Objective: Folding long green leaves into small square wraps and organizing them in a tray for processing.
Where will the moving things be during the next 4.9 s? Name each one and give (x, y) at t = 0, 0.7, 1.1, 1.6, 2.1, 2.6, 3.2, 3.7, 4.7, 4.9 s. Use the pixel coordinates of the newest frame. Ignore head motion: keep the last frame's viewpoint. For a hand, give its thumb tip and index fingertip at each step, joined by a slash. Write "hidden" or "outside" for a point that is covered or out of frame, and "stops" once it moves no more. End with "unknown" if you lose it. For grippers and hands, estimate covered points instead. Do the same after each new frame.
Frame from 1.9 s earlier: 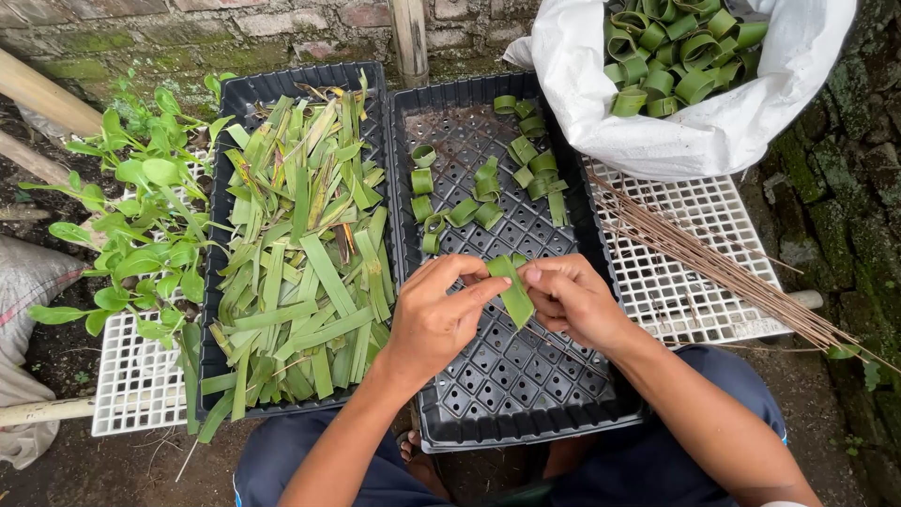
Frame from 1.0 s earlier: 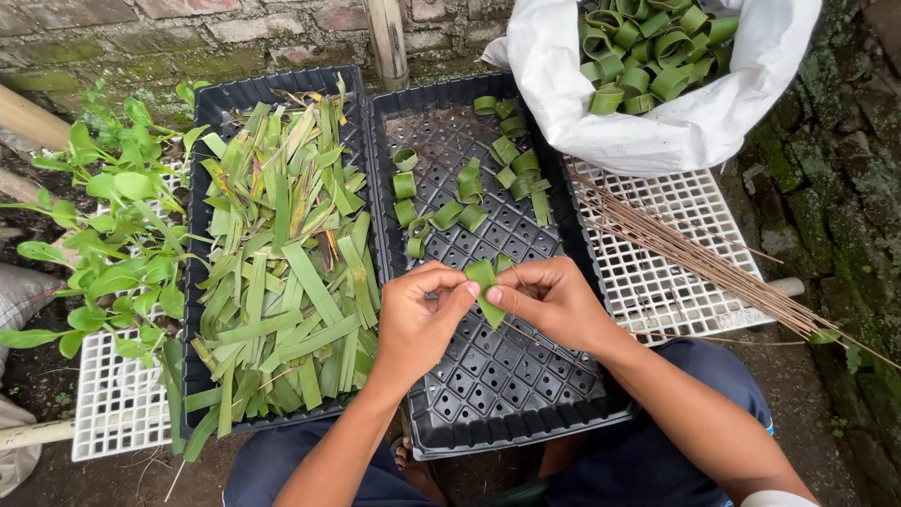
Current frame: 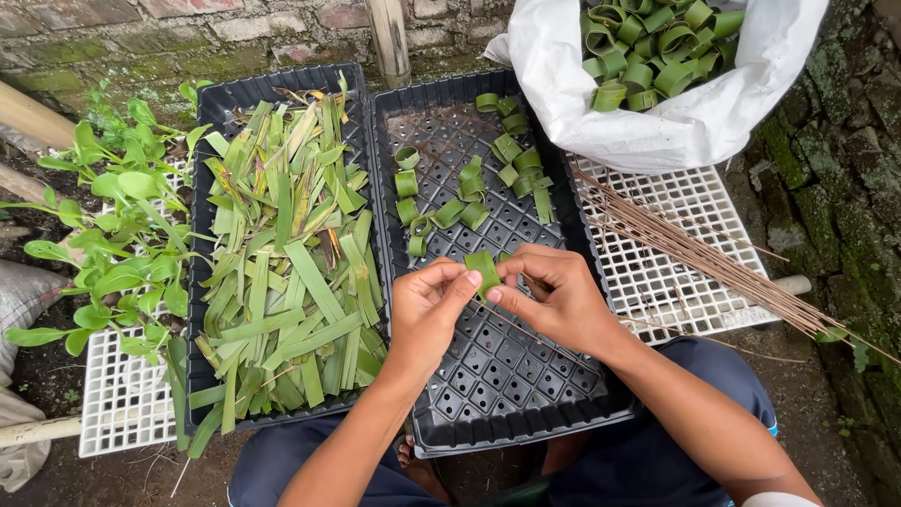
green leaf strip wrap: (481, 272) (491, 270) (485, 262) (488, 260) (485, 267) (483, 274) (483, 264) (484, 265) (493, 285) (495, 287)
left hand: (481, 275)/(486, 281) (500, 285)/(503, 271) (487, 270)/(491, 257) (492, 274)/(495, 261) (492, 279)/(494, 263) (494, 282)/(502, 275) (481, 276)/(490, 260) (480, 277)/(494, 265) (486, 293)/(494, 294) (486, 295)/(494, 296)
right hand: (492, 290)/(495, 286) (503, 281)/(497, 286) (527, 273)/(514, 254) (524, 278)/(516, 274) (518, 285)/(515, 293) (514, 288)/(506, 299) (508, 274)/(498, 280) (504, 270)/(499, 277) (504, 292)/(512, 302) (505, 293)/(510, 306)

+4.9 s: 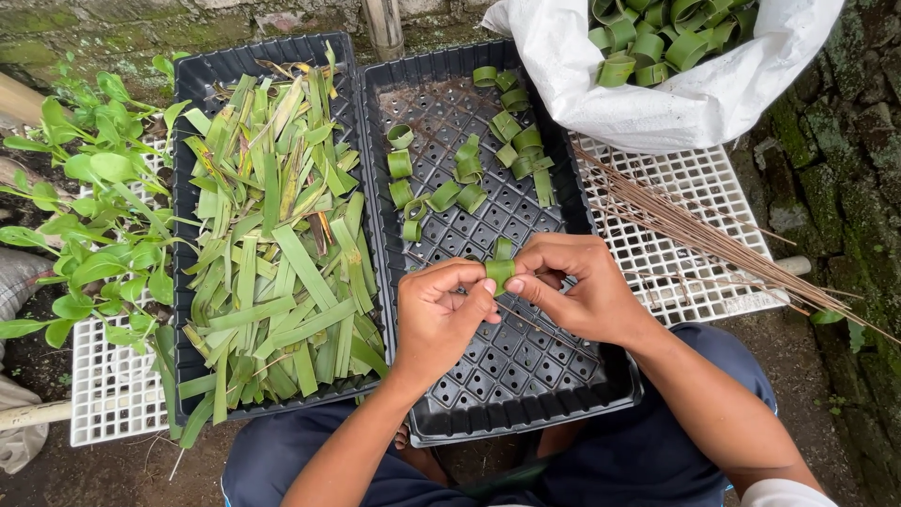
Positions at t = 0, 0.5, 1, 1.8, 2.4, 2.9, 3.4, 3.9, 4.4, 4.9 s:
green leaf strip wrap: (500, 272) (496, 269) (502, 272) (497, 268) (493, 264) (473, 250) (497, 214) stops
thin brown stick: hidden hidden hidden (685, 297) (683, 276) (682, 284) hidden hidden hidden hidden
left hand: (490, 280)/(498, 280) (484, 275)/(495, 271) (491, 279)/(500, 275) (483, 271)/(498, 281) (492, 265)/(502, 282) (464, 265)/(473, 260) (397, 238)/(400, 216) (360, 209)/(339, 202) (235, 241)/(229, 221) (300, 214)/(302, 211)
right hand: (510, 278)/(515, 291) (517, 273)/(519, 280) (519, 273)/(517, 286) (518, 273)/(514, 280) (509, 268)/(513, 279) (535, 244)/(521, 252) (532, 259)/(514, 242) (523, 268)/(508, 255) stops

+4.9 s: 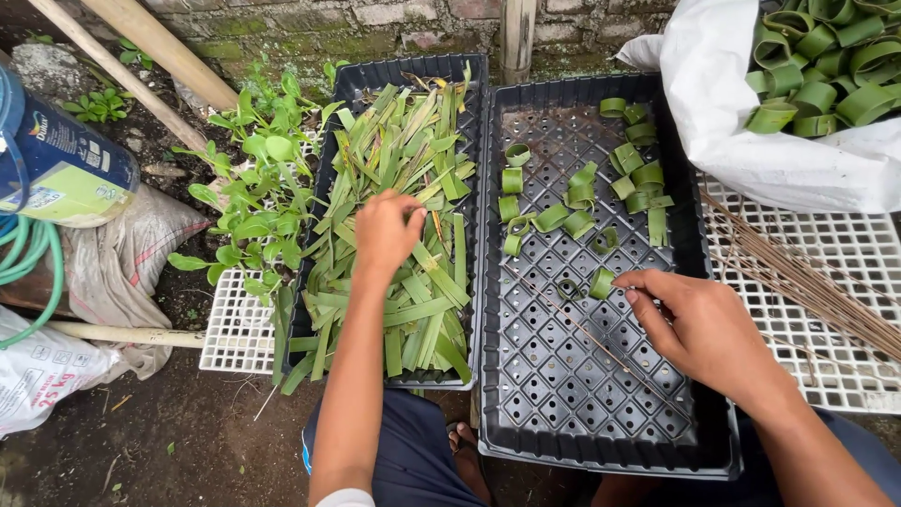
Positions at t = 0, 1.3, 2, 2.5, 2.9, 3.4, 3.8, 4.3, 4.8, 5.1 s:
green leaf strip wrap: hidden hidden hidden (418, 224) (461, 218) (464, 229) (606, 283) (584, 283) (590, 289) (601, 285)
flat green leaf strip: hidden hidden hidden (437, 238) (484, 241) (512, 237) stops
left hand: (416, 212)/(418, 209) (401, 227)/(395, 230) (388, 230)/(388, 212) (412, 223)/(410, 217) (454, 221)/(462, 218) (483, 237)/(494, 236) (607, 326)/(627, 331) (581, 269)/(578, 265) (584, 267)/(585, 263) (591, 276)/(597, 258)
right hand: (639, 301)/(622, 285) (634, 302)/(617, 291) (631, 301)/(615, 290) (632, 295)/(619, 290) (632, 319)/(622, 304) (624, 323)/(614, 310) (618, 307)/(609, 304) (617, 318)/(612, 299) (623, 322)/(601, 326) (618, 315)/(614, 323)

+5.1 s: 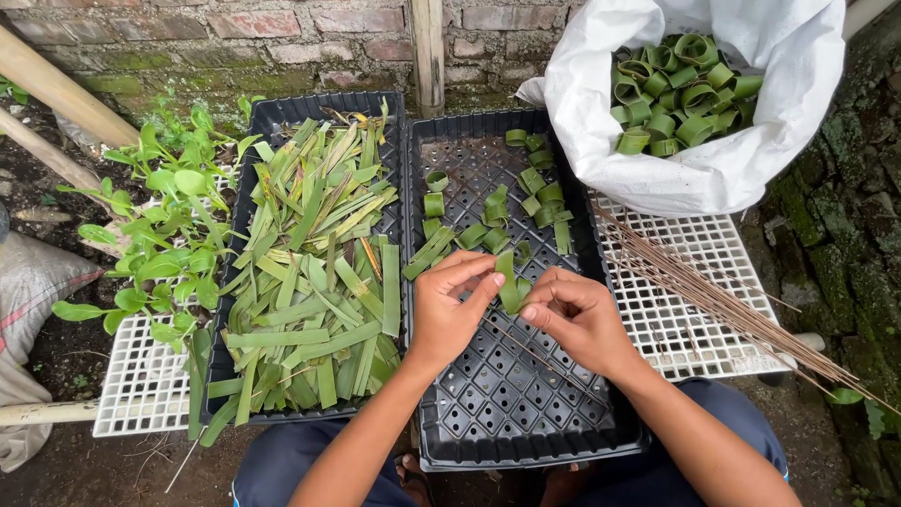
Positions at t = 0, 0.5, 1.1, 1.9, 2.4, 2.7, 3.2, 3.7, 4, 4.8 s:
green leaf strip wrap: (508, 282) (520, 293) (528, 293) (524, 293) (521, 286) (525, 286) (527, 290) (522, 289) (508, 284) (512, 281)
left hand: (500, 275)/(503, 259) (502, 274)/(518, 269) (512, 283)/(536, 288) (515, 300)/(517, 298) (519, 301)/(522, 297) (521, 300)/(524, 301) (528, 305)/(533, 300) (528, 307)/(531, 294) (512, 298)/(516, 293) (514, 300)/(519, 282)
right hand: (524, 305)/(522, 313) (529, 302)/(532, 313) (535, 293)/(529, 303) (538, 298)/(530, 300) (533, 303)/(529, 299) (531, 306)/(530, 304) (536, 305)/(538, 312) (532, 305)/(532, 310) (555, 291)/(526, 294) (542, 299)/(538, 301)

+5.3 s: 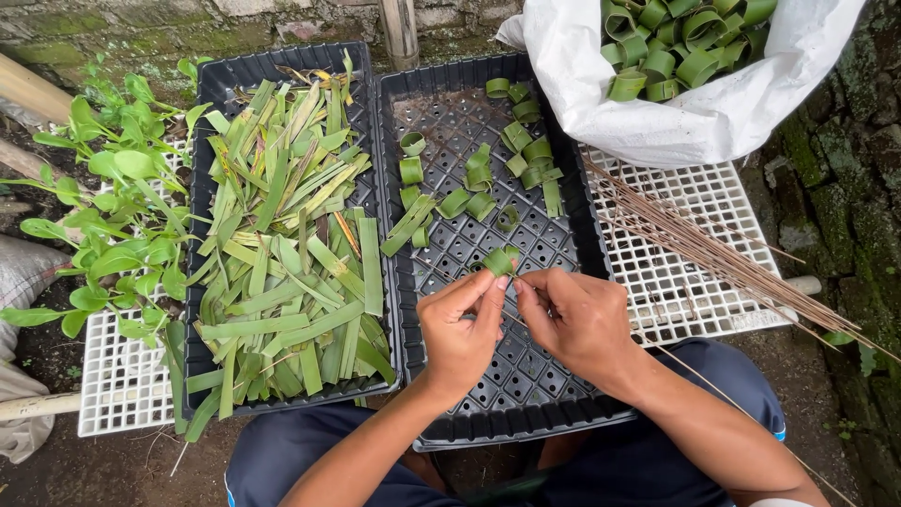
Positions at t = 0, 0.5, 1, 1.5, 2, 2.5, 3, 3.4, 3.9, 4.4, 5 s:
green leaf strip wrap: (500, 261) (504, 263) (508, 261) (498, 259) (512, 266) (507, 277) (506, 283) (511, 286) (504, 280) stops
thin brown stick: (684, 365) (688, 369) (686, 370) (693, 364) (806, 463) (807, 464) (809, 461) (809, 464) (811, 467) (697, 312) (688, 324)
left hand: (501, 276)/(507, 253) (503, 277)/(511, 258) (501, 280)/(512, 261) (493, 276)/(501, 259) (505, 283)/(511, 272) (502, 289)/(506, 282) (498, 292)/(504, 293) (499, 295)/(507, 299) (493, 288)/(503, 292) (490, 280)/(508, 287) (501, 291)/(509, 296)
right hand: (527, 279)/(524, 287) (522, 276)/(521, 293) (522, 272)/(520, 285) (521, 266)/(517, 277) (523, 285)/(521, 294) (521, 292)/(520, 301) (518, 298)/(518, 307) (519, 298)/(521, 308) (525, 289)/(520, 297) stops

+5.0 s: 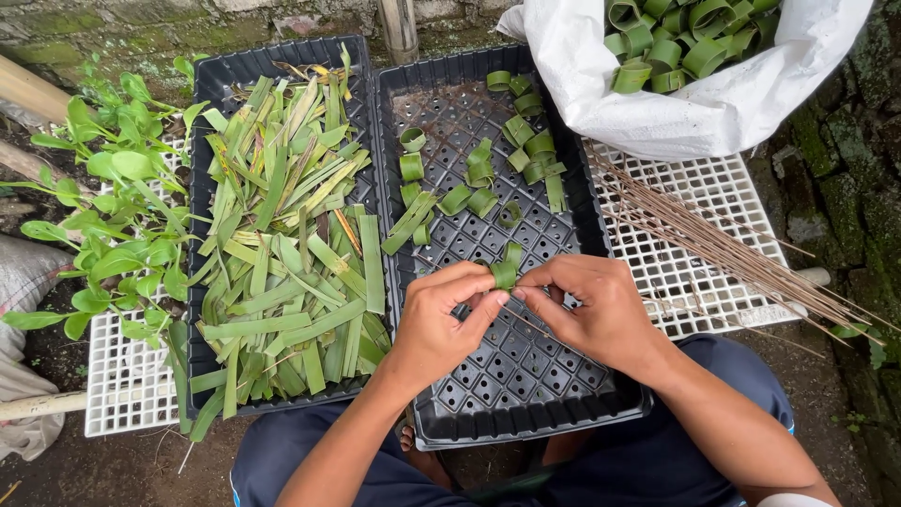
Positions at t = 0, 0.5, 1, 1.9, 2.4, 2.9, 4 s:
green leaf strip wrap: (504, 275) (504, 278) (500, 281) (565, 312) (565, 312) (565, 312) hidden
thin brown stick: (690, 317) (684, 295) (694, 335) (536, 259) (543, 247) (532, 256) (526, 262)
left hand: (500, 287)/(508, 291) (504, 286)/(513, 293) (499, 291)/(510, 291) (340, 160)/(350, 145) (303, 171)/(314, 160) (320, 171)/(297, 198) (205, 77)/(202, 69)
right hand: (525, 289)/(519, 289) (524, 283)/(524, 296) (521, 289)/(517, 298) (542, 263)/(533, 268) (554, 253)/(548, 257) (543, 261)/(538, 266) (540, 268)/(536, 271)

